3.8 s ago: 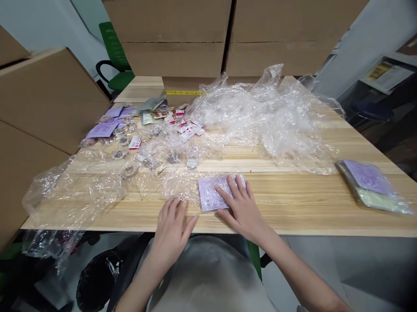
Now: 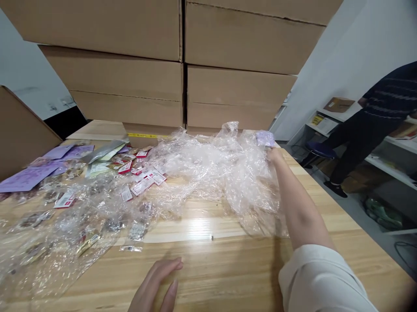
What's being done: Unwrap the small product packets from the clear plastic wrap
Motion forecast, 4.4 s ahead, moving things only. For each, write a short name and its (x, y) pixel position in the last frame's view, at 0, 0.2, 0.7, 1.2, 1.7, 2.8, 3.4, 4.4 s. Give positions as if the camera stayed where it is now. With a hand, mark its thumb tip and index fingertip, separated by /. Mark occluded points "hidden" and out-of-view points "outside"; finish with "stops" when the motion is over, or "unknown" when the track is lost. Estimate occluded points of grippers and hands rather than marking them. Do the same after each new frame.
clear plastic wrap sheet: hidden hidden (237, 197) (240, 201) (178, 270) (158, 258) (150, 277) outside

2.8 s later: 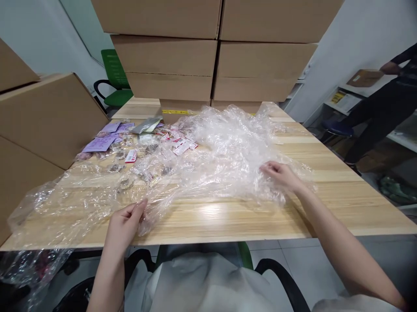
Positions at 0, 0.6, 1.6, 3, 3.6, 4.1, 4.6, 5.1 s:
crumpled clear plastic sheet: (62, 208) (62, 208) (62, 208) hidden (238, 164) hidden hidden hidden
clear plastic wrap sheet: (208, 180) (206, 188) (215, 214) (208, 213) stops
gold and red snack packet: (155, 180) (155, 180) (155, 180) (155, 180) (155, 180) (155, 180) (149, 167) (172, 170)
left hand: (146, 201)/(138, 221) (186, 208)/(182, 196) (212, 207)/(214, 189) unknown
right hand: (262, 164)/(264, 166) (237, 167)/(230, 153) (226, 201)/(224, 181) (228, 207)/(223, 183) (226, 219)/(234, 171) unknown

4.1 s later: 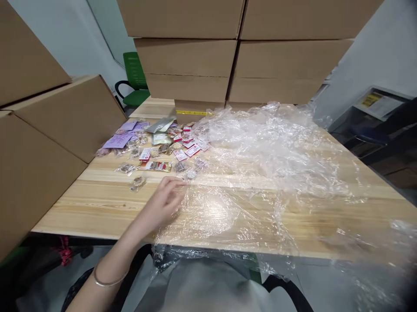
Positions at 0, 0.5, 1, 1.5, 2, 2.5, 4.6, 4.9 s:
gold and red snack packet: (158, 166) (161, 165) (184, 169) (223, 219) stops
gold and red snack packet: hidden hidden hidden (167, 146) (169, 142) (230, 201) (221, 214) (221, 214)
left hand: (184, 191)/(187, 186) (159, 170)/(164, 162) (182, 162)/(183, 164) (196, 157)/(198, 158) (168, 135)/(170, 135) (203, 206)/(217, 203) unknown

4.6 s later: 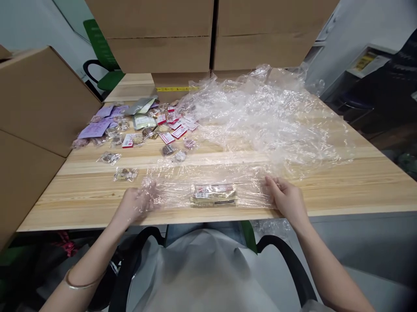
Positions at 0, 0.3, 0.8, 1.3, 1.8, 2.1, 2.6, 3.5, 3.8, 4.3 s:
clear plastic wrap sheet: (212, 189) (209, 190) (212, 190) (210, 189) (208, 182) (208, 188) (210, 188) (230, 186) (236, 183) (238, 185)
gold and red snack packet: (214, 199) (214, 199) (214, 199) (212, 200) (209, 179) (209, 183) (209, 183) (222, 182) (212, 183) (208, 185)
gold and red snack packet: (214, 190) (214, 190) (214, 190) (212, 192) (210, 188) (210, 195) (210, 195) (224, 194) (213, 196) (209, 196)
right hand: (265, 178)/(268, 191) (264, 179)/(276, 173) (239, 215)/(233, 183) (268, 192)/(259, 190) (260, 170)/(264, 178) (259, 179)/(267, 167) (242, 196)/(244, 174) (197, 202)/(190, 184) (245, 212)/(239, 204) unknown

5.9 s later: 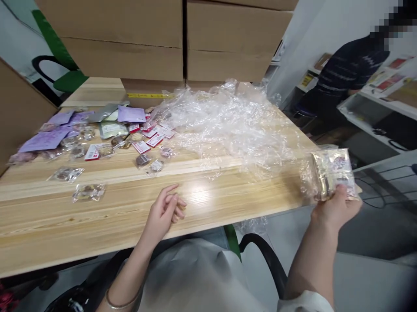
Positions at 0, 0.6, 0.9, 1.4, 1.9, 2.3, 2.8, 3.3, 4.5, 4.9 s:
clear plastic wrap sheet: (329, 175) (318, 179) stops
gold and red snack packet: (339, 172) (321, 177) stops
gold and red snack packet: (323, 175) (313, 180) stops
clear plastic wrap sheet: hidden (247, 162) (224, 192) (213, 211) (221, 193) (218, 196) (216, 189) (217, 191) (199, 202) (199, 202)
pair of purple sachets: (132, 114) (132, 114) (132, 114) (132, 114) (132, 114) (132, 114) (132, 114) (132, 114) (135, 114) (186, 176)
left hand: (180, 195)/(179, 187) (184, 196)/(181, 187) (171, 193)/(169, 183) (140, 211)/(138, 216) (199, 190)/(202, 176) (172, 201)/(167, 183) (171, 165)/(168, 159) (181, 160)/(191, 155) (127, 117)/(130, 112) (175, 174)/(181, 175)
right hand: (337, 183)/(329, 173) (228, 152)/(228, 154) (187, 218)/(191, 218) (245, 189)/(235, 178) (248, 165)/(243, 150) (236, 148)/(225, 130) (247, 154)/(228, 135) (248, 134)/(232, 131) (184, 193)/(180, 170) (197, 169)/(186, 158)

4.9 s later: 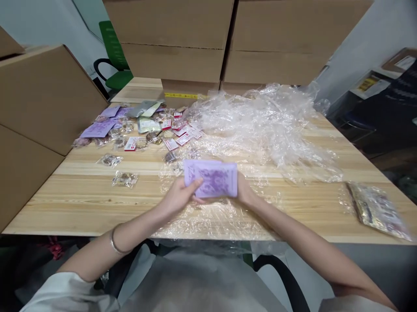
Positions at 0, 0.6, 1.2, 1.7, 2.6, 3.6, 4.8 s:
clear plastic wrap sheet: (215, 208) (215, 208) (215, 208) (219, 206) (213, 189) stops
pair of purple sachets: (211, 179) (220, 203) (220, 203) (220, 203) (215, 191) (218, 191) (213, 194)
left hand: (203, 176)/(206, 177) (161, 197)/(173, 189) (159, 210)/(180, 208) (150, 233)/(176, 216) (168, 184)/(159, 199) (158, 183)/(155, 176) (161, 185)/(164, 194)
right hand: (224, 174)/(213, 161) (283, 206)/(275, 188) (288, 227)/(273, 211) (286, 236)/(274, 228) (267, 195)/(275, 216) (233, 195)/(231, 171) (268, 196)/(261, 203)

